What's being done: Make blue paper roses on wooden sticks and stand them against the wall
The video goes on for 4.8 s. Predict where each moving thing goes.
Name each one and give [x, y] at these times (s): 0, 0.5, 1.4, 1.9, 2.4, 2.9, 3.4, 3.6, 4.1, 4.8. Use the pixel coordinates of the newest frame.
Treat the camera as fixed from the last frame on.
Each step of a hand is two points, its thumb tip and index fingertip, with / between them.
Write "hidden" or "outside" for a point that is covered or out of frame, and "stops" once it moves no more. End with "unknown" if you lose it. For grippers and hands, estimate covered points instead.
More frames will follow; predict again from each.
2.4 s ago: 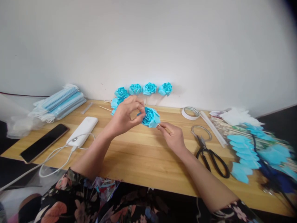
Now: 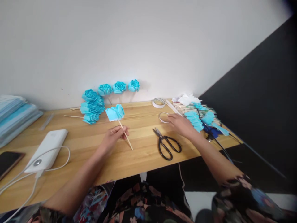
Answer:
blue paper rose on a wooden stick: [116, 113] [120, 113] [122, 111] [125, 111] [118, 109] [126, 112] [131, 106] [131, 105] [128, 111] [126, 107]
black-handled scissors: [166, 142] [166, 142] [166, 142] [166, 142] [163, 143] [154, 141] stops
left hand: [127, 127]/[128, 131] [124, 127]/[129, 130] [123, 125]/[128, 130] [123, 125]/[126, 131] [119, 126]/[125, 130] [124, 128]/[129, 133] [130, 121]/[131, 131] [132, 117]/[132, 126] [128, 119]/[132, 123] [126, 117]/[128, 118]

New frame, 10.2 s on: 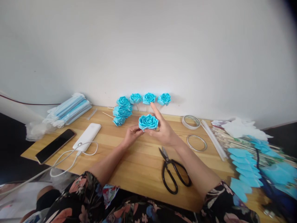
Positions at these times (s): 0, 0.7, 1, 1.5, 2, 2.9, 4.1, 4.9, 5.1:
blue paper rose on a wooden stick: [148, 123] [148, 124] [150, 124] [141, 119] [145, 121] [176, 100] [177, 102] [178, 100] [176, 98]
left hand: [146, 132]/[145, 130] [146, 131]/[144, 130] [147, 132]/[143, 131] [144, 128]/[142, 129] [147, 130]/[145, 132] [145, 128]/[147, 125] [162, 117]/[165, 117] [161, 116]/[162, 117] [161, 117]/[163, 117]
right hand: [143, 133]/[152, 101] [142, 138]/[146, 104] [142, 134]/[144, 108] [147, 126]/[145, 124] [146, 129]/[146, 132] [171, 107]/[171, 110] [171, 109]/[169, 111] [172, 109]/[170, 109] [171, 108]/[169, 109]

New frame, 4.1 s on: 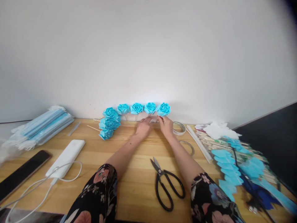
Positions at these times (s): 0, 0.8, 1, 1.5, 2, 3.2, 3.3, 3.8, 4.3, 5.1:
right hand: [159, 117]/[157, 119] [160, 117]/[157, 117] [159, 116]/[156, 117] [158, 116]/[156, 117] [167, 112]/[164, 110] [161, 104]/[162, 99] [172, 104]/[168, 101] [156, 119]/[156, 120] stops

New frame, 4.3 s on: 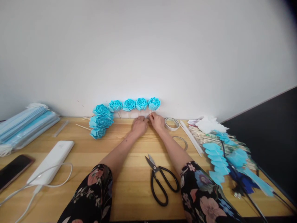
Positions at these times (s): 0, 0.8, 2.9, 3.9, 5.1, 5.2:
left hand: [146, 123]/[147, 121] [146, 124]/[148, 123] outside/[140, 222] [141, 143]/[141, 150] stops
right hand: [150, 116]/[151, 117] [150, 117]/[150, 117] [153, 139]/[150, 136] [158, 100]/[156, 101] stops

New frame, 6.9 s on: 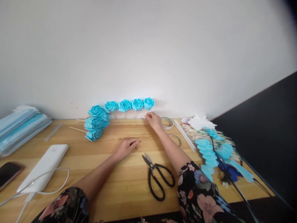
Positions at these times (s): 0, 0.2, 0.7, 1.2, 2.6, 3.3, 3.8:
left hand: [138, 142]/[139, 146] [138, 141]/[140, 143] [139, 120]/[142, 119] [137, 119]/[138, 113] [136, 125]/[137, 126] [79, 119]/[79, 109] [92, 109]/[91, 104]
right hand: [146, 117]/[146, 116] [146, 115]/[146, 117] [146, 115]/[146, 117] [146, 116]/[146, 117] [157, 152]/[159, 158] [175, 170]/[171, 170] [173, 173]/[169, 174]

